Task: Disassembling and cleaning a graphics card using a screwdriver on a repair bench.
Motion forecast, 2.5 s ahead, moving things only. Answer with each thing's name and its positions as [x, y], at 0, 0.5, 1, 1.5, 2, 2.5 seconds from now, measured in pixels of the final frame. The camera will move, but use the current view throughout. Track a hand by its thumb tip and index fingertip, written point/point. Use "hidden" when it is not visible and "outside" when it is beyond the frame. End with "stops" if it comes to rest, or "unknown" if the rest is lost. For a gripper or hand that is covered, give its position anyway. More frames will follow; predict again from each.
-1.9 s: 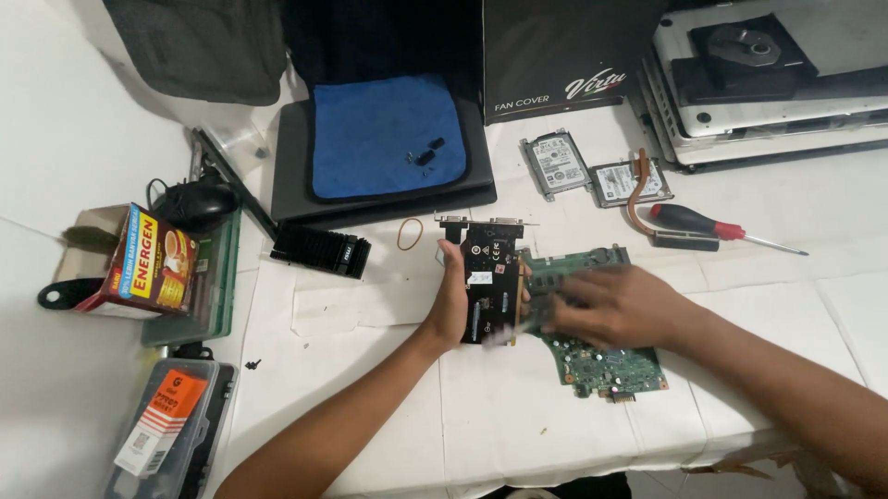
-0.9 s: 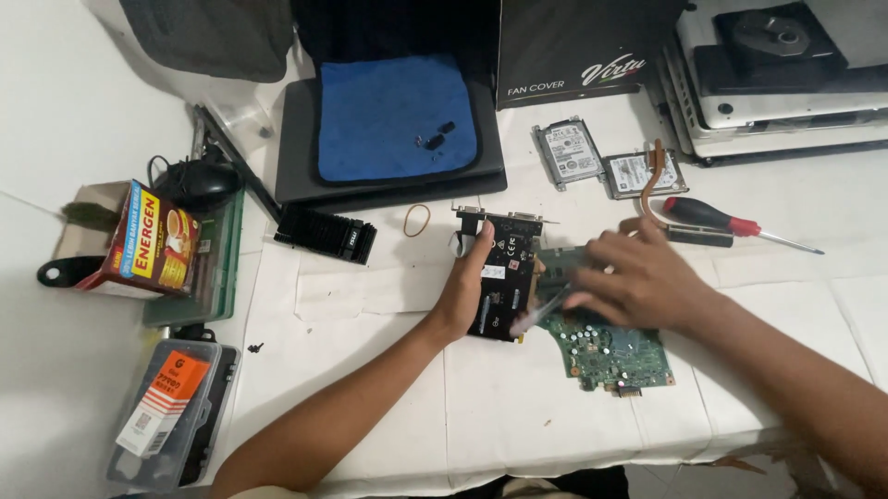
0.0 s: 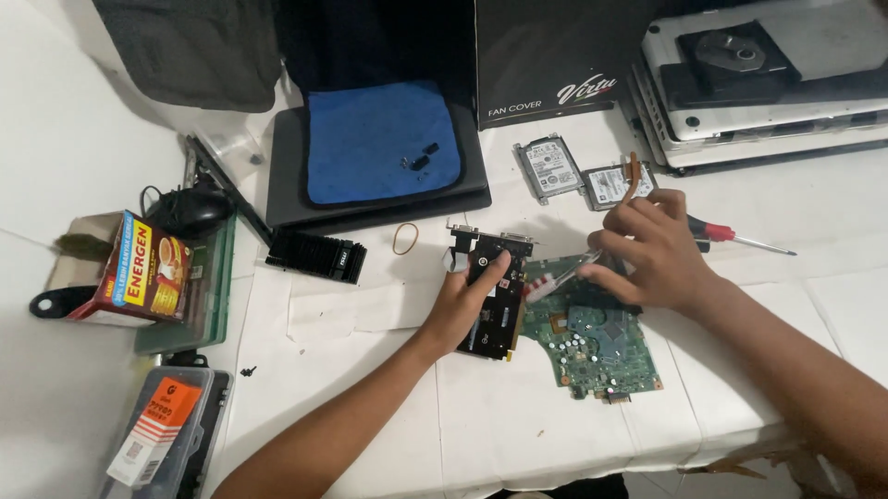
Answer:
toothbrush with red and white bristles: [569, 273] [549, 329] [567, 280] [550, 329] [561, 294] [547, 325]
right hand: [570, 280]/[592, 256] [555, 332]/[573, 296] [568, 294]/[588, 262] [557, 335]/[574, 298] [564, 308]/[586, 274] [554, 329]/[573, 293]

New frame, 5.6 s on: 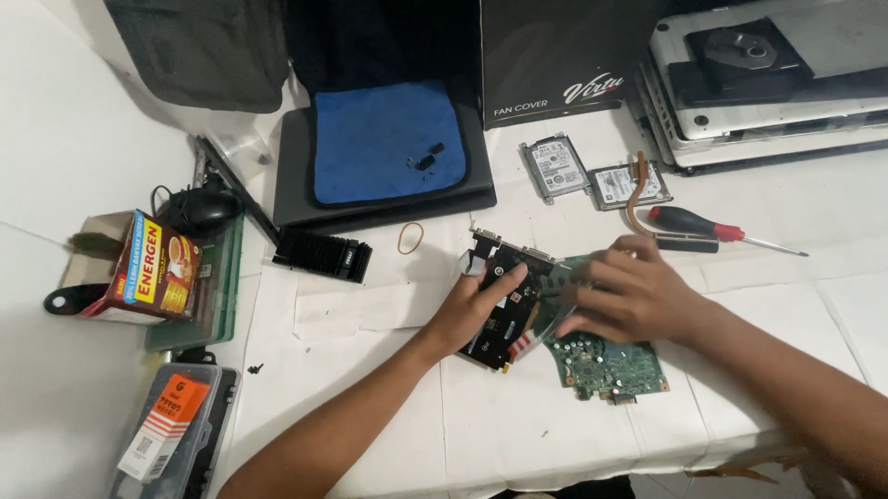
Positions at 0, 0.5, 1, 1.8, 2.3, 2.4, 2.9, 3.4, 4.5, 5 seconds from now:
toothbrush with red and white bristles: [549, 324] [560, 307] [548, 335] [558, 316] [560, 323] [557, 335] [553, 331] [553, 327] stops

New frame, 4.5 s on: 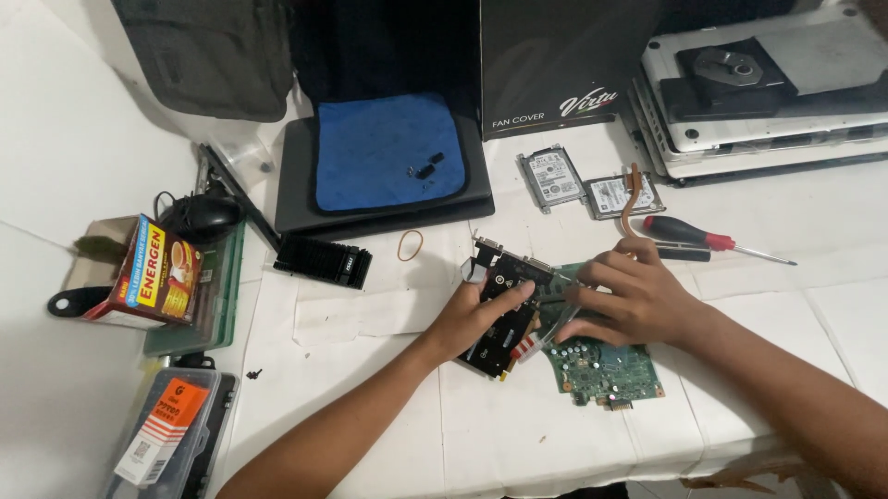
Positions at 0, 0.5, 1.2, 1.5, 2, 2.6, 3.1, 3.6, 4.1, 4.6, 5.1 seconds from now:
toothbrush with red and white bristles: [552, 328] [553, 325] [562, 301] [578, 283] [563, 290] [544, 324] [550, 301] [541, 335] [554, 287] [538, 342] [552, 306]
left hand: [525, 304]/[532, 289] [518, 301]/[517, 280] [522, 291]/[523, 270] [511, 281]/[517, 269] [518, 276]/[518, 269] [508, 274]/[509, 264] [516, 269]/[515, 255] [512, 270]/[505, 252] [525, 271]/[517, 255] [524, 274]/[514, 263] [525, 287]/[524, 265]
right hand: [552, 340]/[574, 300] [554, 335]/[574, 296] [567, 309]/[587, 272] [581, 288]/[601, 257] [566, 295]/[586, 268] [552, 320]/[564, 292] [554, 308]/[568, 285] [546, 331]/[560, 303] [560, 299]/[574, 275] [543, 342]/[557, 313] [558, 315]/[572, 287]

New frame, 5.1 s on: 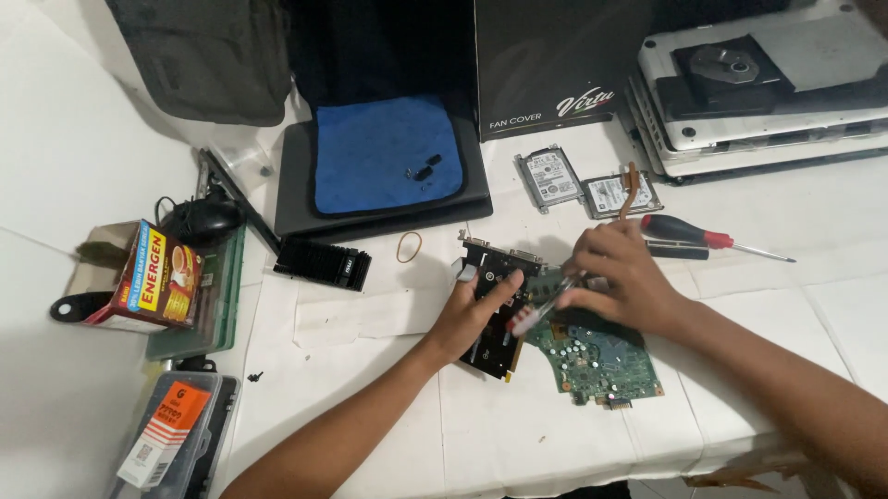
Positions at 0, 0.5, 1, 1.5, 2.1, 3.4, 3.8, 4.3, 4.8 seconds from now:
toothbrush with red and white bristles: [549, 304] [541, 324] [541, 323] [545, 318] [553, 312] [538, 336] [539, 337] [544, 324] [542, 329]
right hand: [555, 312]/[569, 284] [547, 330]/[559, 300] [549, 326]/[562, 298] [549, 328]/[562, 299] [555, 320]/[571, 294] [542, 339]/[556, 308] [542, 339]/[556, 309] stops

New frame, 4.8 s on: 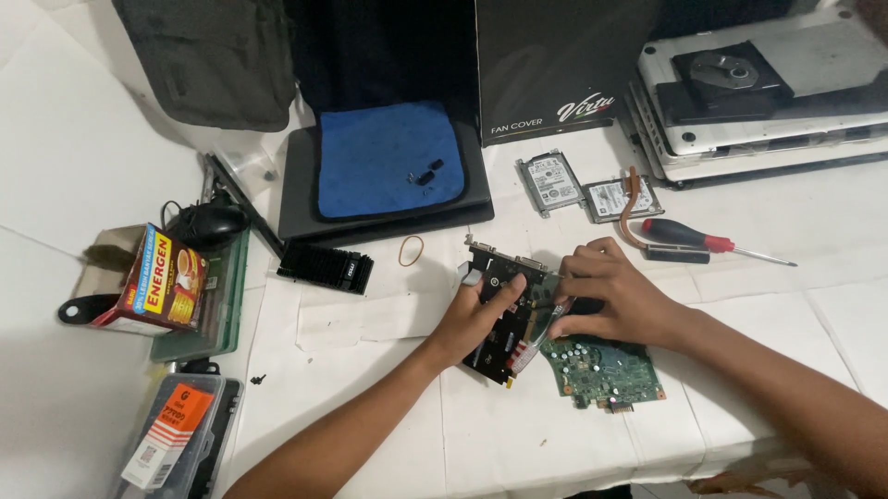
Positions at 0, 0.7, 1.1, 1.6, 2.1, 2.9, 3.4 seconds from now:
black graphics card: [501, 315] [498, 313] [499, 308] [515, 305] [524, 297] [534, 288] [538, 304]
toothbrush with red and white bristles: [544, 334] [550, 322] [549, 298] [557, 321] [596, 340] [624, 350] [610, 356]
left hand: [522, 291]/[517, 263] [518, 290]/[512, 260] [521, 293]/[519, 264] [532, 308]/[536, 277] [544, 311]/[542, 273] [516, 275]/[542, 267] [533, 299]/[539, 273]
right hand: [547, 337]/[563, 309] [550, 328]/[568, 303] [556, 297]/[571, 282] [546, 325]/[559, 299] [554, 304]/[555, 309] [600, 273]/[595, 275] [575, 299]/[587, 289]

